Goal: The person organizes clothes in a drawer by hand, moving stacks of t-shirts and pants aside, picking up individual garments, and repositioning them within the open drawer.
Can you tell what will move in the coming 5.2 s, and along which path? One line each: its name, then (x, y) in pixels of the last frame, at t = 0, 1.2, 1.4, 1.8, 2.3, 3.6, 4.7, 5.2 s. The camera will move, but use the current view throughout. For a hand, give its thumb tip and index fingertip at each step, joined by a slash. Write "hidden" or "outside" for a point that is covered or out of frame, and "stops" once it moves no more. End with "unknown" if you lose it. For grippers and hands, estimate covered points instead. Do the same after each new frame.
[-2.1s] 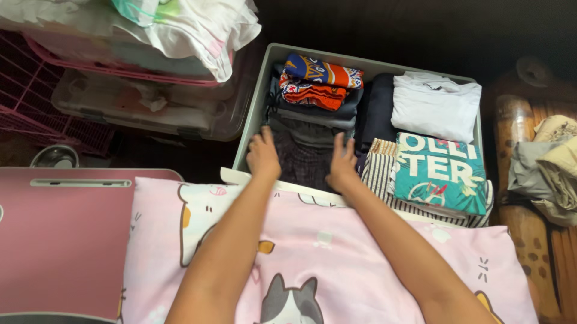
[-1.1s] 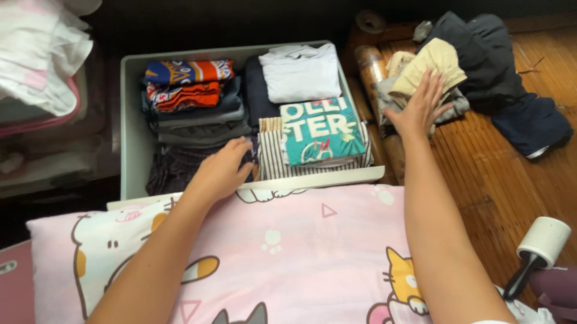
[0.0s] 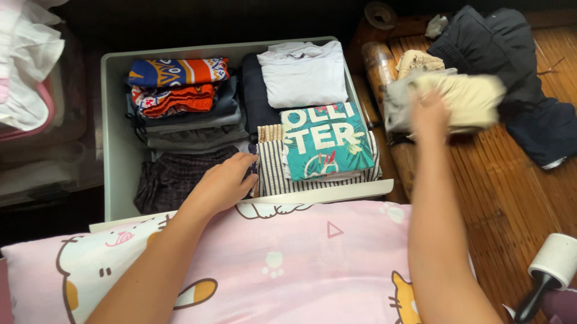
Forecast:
grey folded shorts: (401, 103) (525, 92) (512, 114) (476, 175) (476, 175) (476, 175) (476, 175) (484, 190)
light khaki folded shorts: (462, 101) (514, 131) (512, 148) (505, 198) stops
tan elastic-waist shorts: (419, 63) (419, 63) (419, 63) (419, 63) (432, 79) (495, 243) stops
black elastic-waist shorts: (482, 56) (482, 56) (482, 56) (482, 56) (482, 56) (481, 61) (429, 79) (429, 79)
left hand: (255, 177)/(253, 158) (253, 178)/(252, 162) (254, 178)/(253, 163) (253, 181)/(252, 165) (250, 183)/(250, 164) (247, 185)/(243, 172) (242, 187)/(238, 174) (227, 182)/(224, 173)
right hand: (424, 100)/(443, 96) (546, 128)/(563, 124) (519, 141)/(540, 133) (438, 122)/(467, 96) (426, 120)/(435, 91) (482, 84)/(528, 50) (485, 162)/(466, 158) (491, 191)/(484, 164)

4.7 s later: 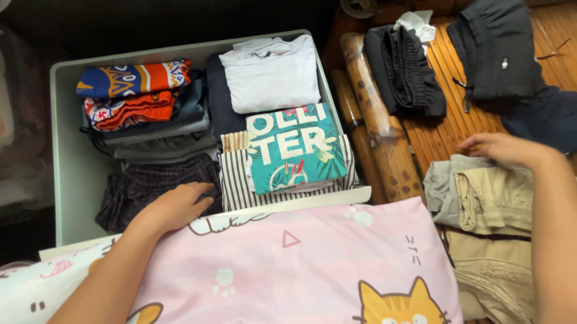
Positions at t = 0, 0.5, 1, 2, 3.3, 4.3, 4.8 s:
grey folded shorts: (446, 187) (458, 198) (151, 166) (137, 198) (129, 165) (138, 163) (138, 163)
left hand: (212, 201)/(211, 186) (198, 196)/(198, 186) (133, 132)/(115, 91) (137, 183)/(145, 178) (182, 193)/(175, 145) (193, 182)/(175, 151) (210, 164)/(192, 149)
right hand: (482, 153)/(461, 149) (488, 185)/(481, 155) (349, 107)/(341, 49) (184, 190)/(187, 158) (212, 166)/(170, 162) (210, 167)/(179, 144) (390, 57)/(420, 35)

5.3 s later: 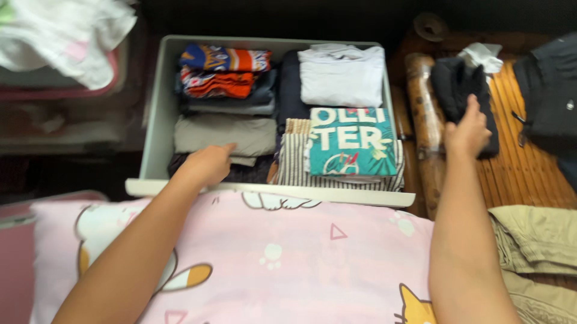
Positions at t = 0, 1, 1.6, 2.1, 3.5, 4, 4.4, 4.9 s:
black elastic-waist shorts: (462, 99) (450, 102) (448, 96) (391, 66) (227, 109) (213, 107) (188, 95) (220, 99)
black drawstring shorts with logo: (550, 95) (550, 95) (550, 95) (550, 95) (550, 95) (552, 62) (536, 88) (506, 122)
left hand: (232, 159)/(232, 143) (257, 102)/(249, 77) (223, 152)/(213, 148) (323, 105)/(315, 76) (205, 105)/(220, 101) (198, 105)/(210, 100) (172, 94)/(185, 87) (193, 100)/(206, 90)
right hand: (451, 126)/(474, 97) (447, 128)/(472, 110) (449, 114)/(473, 97) (420, 76)/(418, 74) (510, 102)/(523, 88) (541, 108)/outside (561, 104)/(551, 97) (548, 229)/(523, 187)

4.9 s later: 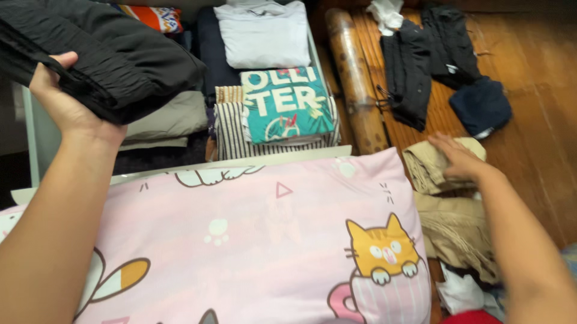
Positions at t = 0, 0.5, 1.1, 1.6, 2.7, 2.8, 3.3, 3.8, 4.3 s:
light khaki folded shorts: (442, 165) (451, 179) (468, 137) (490, 136) (74, 126) (93, 110) (131, 125) (152, 160) (159, 159)
black elastic-waist shorts: (104, 59) (89, 60) (83, 55) (84, 48) (40, 33) (40, 32) (50, 23) (85, 37) (91, 41)
left hand: (65, 60)/(85, 48) (51, 58)/(73, 50) (43, 51)/(70, 33) (36, 48)/(61, 48) outside/(0, 5) outside/(3, 8) outside/(12, 10) outside/(30, 12) (15, 16)/(36, 22)
right hand: (445, 176)/(426, 143) (412, 173)/(429, 162) (496, 129)/(496, 114) (514, 123)/(517, 96) outside (212, 6)/(198, 10) (165, 127)/(179, 126) (129, 164)/(130, 156) (135, 166)/(144, 151)

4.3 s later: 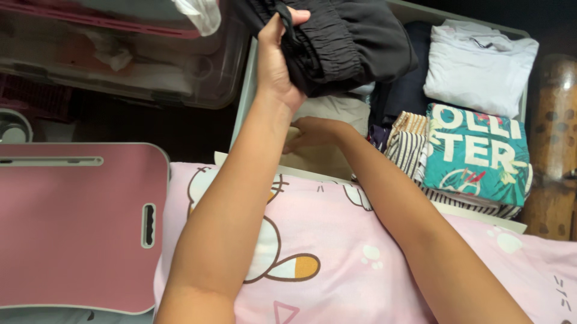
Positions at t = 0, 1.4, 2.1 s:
light khaki folded shorts: (317, 157) (289, 161) (289, 161)
black elastic-waist shorts: (338, 45) (376, 63) (314, 94)
left hand: (290, 12)/(301, 19) (401, 130)/(387, 57) (285, 22)/(283, 9)
right hand: (287, 153)/(292, 138) (383, 75)/(381, 56) (304, 112)/(283, 84)

